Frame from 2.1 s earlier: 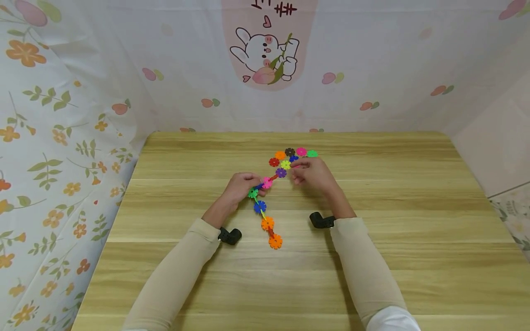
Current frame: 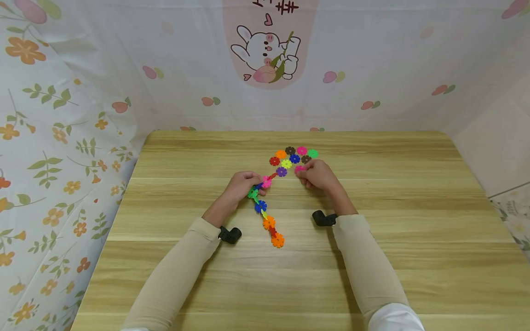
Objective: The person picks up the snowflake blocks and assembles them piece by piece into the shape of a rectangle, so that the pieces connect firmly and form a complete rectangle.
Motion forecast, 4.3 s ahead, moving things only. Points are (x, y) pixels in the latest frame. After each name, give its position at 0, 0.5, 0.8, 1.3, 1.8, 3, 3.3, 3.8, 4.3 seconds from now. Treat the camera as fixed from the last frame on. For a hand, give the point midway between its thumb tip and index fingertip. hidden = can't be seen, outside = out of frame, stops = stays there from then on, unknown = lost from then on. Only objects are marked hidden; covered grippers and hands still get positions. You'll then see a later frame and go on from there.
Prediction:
pink snowflake block: (300, 170) (298, 169) (294, 169) (287, 170) (281, 171) (279, 174) (279, 172) (276, 174) (268, 171)
left hand: (265, 180) (265, 180) (265, 180) (266, 181) (266, 181) (267, 179) (272, 177) (278, 175) (269, 173)
right hand: (302, 175) (300, 171) (296, 171) (289, 170) (284, 172) (282, 175) (283, 174) (280, 175) (292, 166)

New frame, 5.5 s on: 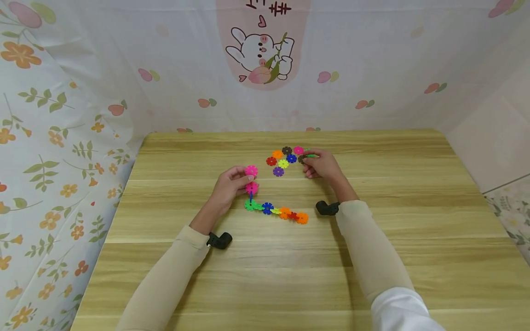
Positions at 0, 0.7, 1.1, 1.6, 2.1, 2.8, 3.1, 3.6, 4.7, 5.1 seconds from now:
multicolored snowflake block chain: (250, 205) (251, 205) (251, 205) (251, 199) (252, 197) stops
brown snowflake block: (302, 159) (303, 160) (306, 162) (303, 159) (300, 159) (287, 160) (281, 161) (271, 165) (262, 170) (263, 171)
right hand: (306, 156) (305, 159) (307, 165) (306, 162) (301, 160) (290, 160) (283, 162) (275, 166) (265, 172) (265, 171)

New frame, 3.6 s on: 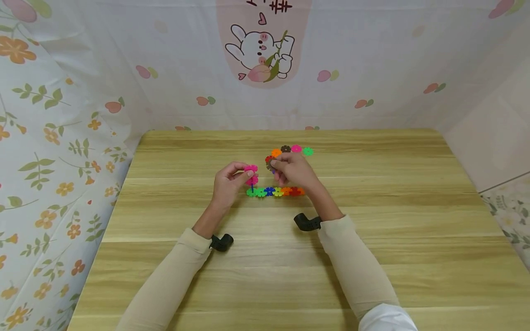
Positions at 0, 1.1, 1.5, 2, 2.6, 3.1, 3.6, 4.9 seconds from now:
brown snowflake block: (271, 164) (262, 168) (262, 170) (262, 170) (262, 169) (263, 170) stops
right hand: (274, 165) (264, 171) (264, 170) (263, 170) (274, 159) (284, 154) (282, 161) (285, 172)

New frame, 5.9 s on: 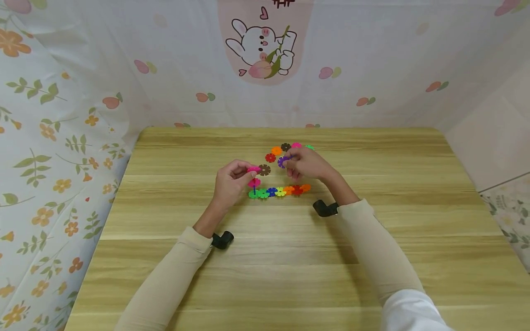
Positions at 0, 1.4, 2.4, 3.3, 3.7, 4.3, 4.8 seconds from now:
multicolored snowflake block chain: (254, 194) (257, 196) (259, 198) (260, 199) (260, 201) (260, 205) (263, 212)
pink snowflake block: (254, 169) (255, 169) (254, 170) (256, 169) (253, 171) (248, 172) (245, 175)
purple snowflake block: (283, 162) (276, 167) (274, 167) (274, 167) (272, 167) (266, 168) (263, 170)
left hand: (259, 172) (260, 171) (257, 172) (263, 167) (274, 169) (267, 169) (263, 172)
right hand: (286, 165) (280, 172) (278, 173) (278, 172) (276, 173) (292, 156) (306, 149)

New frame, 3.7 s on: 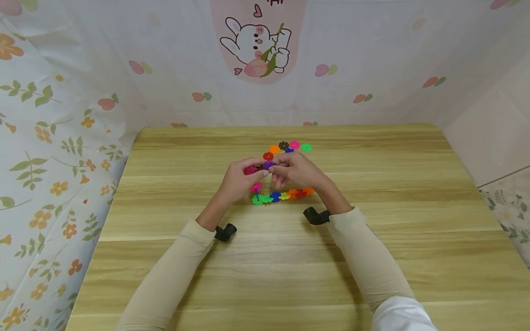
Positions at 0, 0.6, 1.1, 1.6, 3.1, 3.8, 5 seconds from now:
multicolored snowflake block chain: (258, 200) (257, 204) (260, 211) (262, 213) stops
pink snowflake block: (250, 170) (245, 171) (242, 175) (242, 177) (245, 188) stops
purple snowflake block: (268, 165) (262, 167) (260, 169) (259, 172) (258, 175) stops
green snowflake block: (306, 147) (306, 147) (306, 147) (306, 147) (307, 150) (309, 153) (282, 165)
left hand: (271, 167) (264, 168) (261, 171) (259, 174) stops
right hand: (273, 172) (289, 155) (303, 148) (308, 143) (310, 149) (313, 154) (287, 166)

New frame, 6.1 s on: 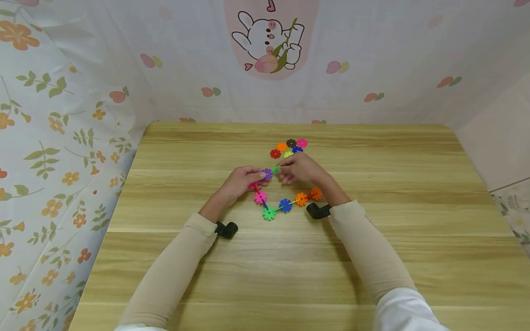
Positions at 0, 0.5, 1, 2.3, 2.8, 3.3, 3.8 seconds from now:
right hand: (279, 170) (277, 171) (276, 171) (295, 152) (294, 152) (292, 154) (296, 157)

